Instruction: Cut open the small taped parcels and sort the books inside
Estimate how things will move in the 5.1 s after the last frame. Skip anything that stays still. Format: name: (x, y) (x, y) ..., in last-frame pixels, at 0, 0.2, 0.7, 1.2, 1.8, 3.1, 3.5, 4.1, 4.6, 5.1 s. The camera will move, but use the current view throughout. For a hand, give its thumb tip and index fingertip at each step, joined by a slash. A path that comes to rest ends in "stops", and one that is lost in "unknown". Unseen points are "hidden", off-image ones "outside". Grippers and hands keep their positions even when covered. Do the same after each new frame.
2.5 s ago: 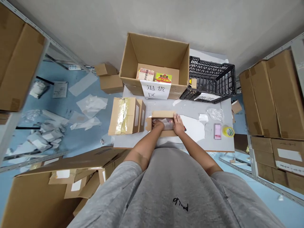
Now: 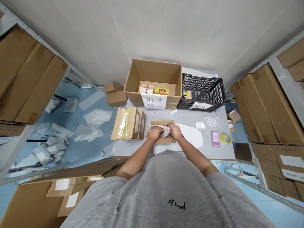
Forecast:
small peach book with colorful cover: (162, 130) (163, 130) (162, 125) (170, 114) (170, 113) (174, 117) (175, 116) (170, 116) (169, 119) (175, 122)
white wrapping sheet: (158, 129) (160, 129) (160, 117) (151, 114) hidden hidden hidden hidden hidden hidden
left hand: (161, 131)/(163, 131) (161, 130)/(162, 130) (156, 121)/(158, 121) (165, 114)/(165, 115) (165, 116)/(164, 115) (168, 113)/(171, 114) (170, 114)/(171, 113) (169, 115)/(167, 114) (171, 117)/(174, 123) (170, 116)/(170, 117)
right hand: (171, 129)/(167, 127) (171, 129)/(169, 129) (171, 127)/(168, 120) (172, 116)/(170, 116) (175, 116)/(173, 111) (173, 120)/(169, 115) (179, 117)/(176, 112) (175, 117)/(176, 111) (168, 121)/(173, 109) (179, 115)/(182, 109)

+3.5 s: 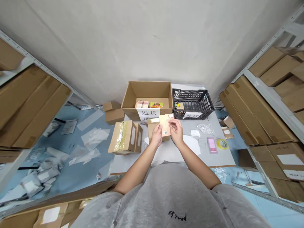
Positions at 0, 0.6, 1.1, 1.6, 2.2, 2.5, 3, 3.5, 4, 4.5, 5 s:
small opened cardboard box: (155, 129) (155, 129) (155, 129) (155, 129) (155, 129) (155, 129) (155, 129) (155, 129) (159, 121) (181, 135) (256, 116)
small peach book with colorful cover: (167, 125) (163, 125) (162, 129) (167, 131) (182, 123) (183, 110) (178, 105) stops
white wrapping sheet: hidden hidden hidden hidden hidden hidden hidden hidden hidden (163, 122) (224, 151)
left hand: (162, 124)/(164, 123) (161, 124)/(160, 124) (164, 126)/(167, 132) (162, 125)/(163, 127) (178, 118)/(177, 116) (180, 110)/(180, 104) (179, 105)/(176, 99) (168, 114)/(169, 112) (152, 134)/(150, 133) (174, 135)/(169, 134) (202, 127)/(205, 121)
right hand: (170, 126)/(167, 121) (167, 126)/(168, 121) (161, 130)/(165, 119) (170, 124)/(173, 119) (186, 121)/(186, 118) (188, 110)/(188, 105) (181, 107)/(181, 103) (181, 114)/(178, 112) (164, 132)/(165, 128) (186, 142)/(187, 138) (226, 139)/(230, 135)

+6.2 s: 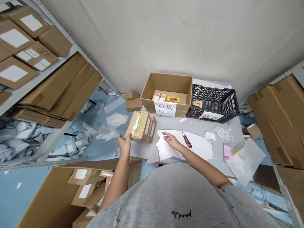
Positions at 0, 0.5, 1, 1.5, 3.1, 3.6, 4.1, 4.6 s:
small taped parcel with white label: (138, 125) (141, 126) (157, 124) (170, 133) stops
red and black utility knife: (187, 140) (187, 140) (187, 140) (187, 140) (176, 132) (167, 134) (168, 134) (177, 134)
left hand: (130, 132)/(121, 132) (132, 133)/(131, 133) (146, 123)/(144, 121) unknown
right hand: (163, 137)/(161, 132) (145, 115)/(147, 109) (166, 122)/(172, 117) (176, 136)/(180, 134) (176, 134)/(175, 133) (167, 135)/(167, 134) (168, 134)/(168, 134) (179, 136)/(177, 134)

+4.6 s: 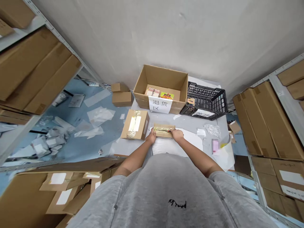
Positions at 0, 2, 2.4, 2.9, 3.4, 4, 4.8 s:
red and black utility knife: (171, 132) (182, 134) (180, 135) hidden hidden (181, 136) (181, 136)
left hand: (155, 131)/(153, 127) (157, 131)/(152, 125) (160, 139)/(153, 127) (158, 130)/(154, 127) unknown
right hand: (174, 133)/(171, 132) (178, 136)/(180, 132) (178, 141)/(182, 134) (173, 134)/(174, 131) (174, 133)/(175, 133) (170, 138)/(173, 131) (173, 130)/(174, 128)

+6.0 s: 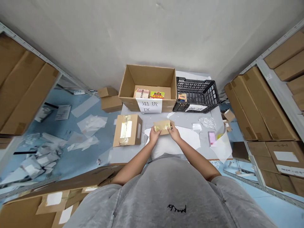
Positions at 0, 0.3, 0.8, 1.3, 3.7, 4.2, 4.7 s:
small taped parcel with white label: (162, 127) (158, 128) (160, 125) (160, 130) (159, 131) (158, 136) (159, 133)
left hand: (160, 128)/(156, 123) (156, 128)/(151, 124) (157, 131)/(153, 126) (158, 136)/(155, 129) (153, 130)/(151, 127) (157, 140)/(154, 134) (156, 137)/(153, 128)
right hand: (167, 127)/(169, 122) (162, 128)/(163, 124) (166, 127)/(167, 121) (164, 137)/(164, 132) (164, 132)/(164, 130) (161, 143)/(161, 140) (163, 133)/(163, 132)

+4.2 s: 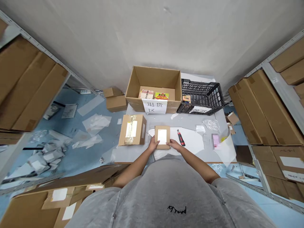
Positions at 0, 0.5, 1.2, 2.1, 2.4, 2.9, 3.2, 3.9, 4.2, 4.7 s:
left hand: (161, 140)/(158, 135) (160, 138)/(157, 129) (161, 141)/(167, 133) (163, 134)/(162, 128) (165, 135)/(165, 127) (166, 135)/(165, 127) (167, 134)/(168, 127) stops
right hand: (165, 144)/(165, 141) (167, 134)/(167, 133) (173, 129)/(174, 129) unknown

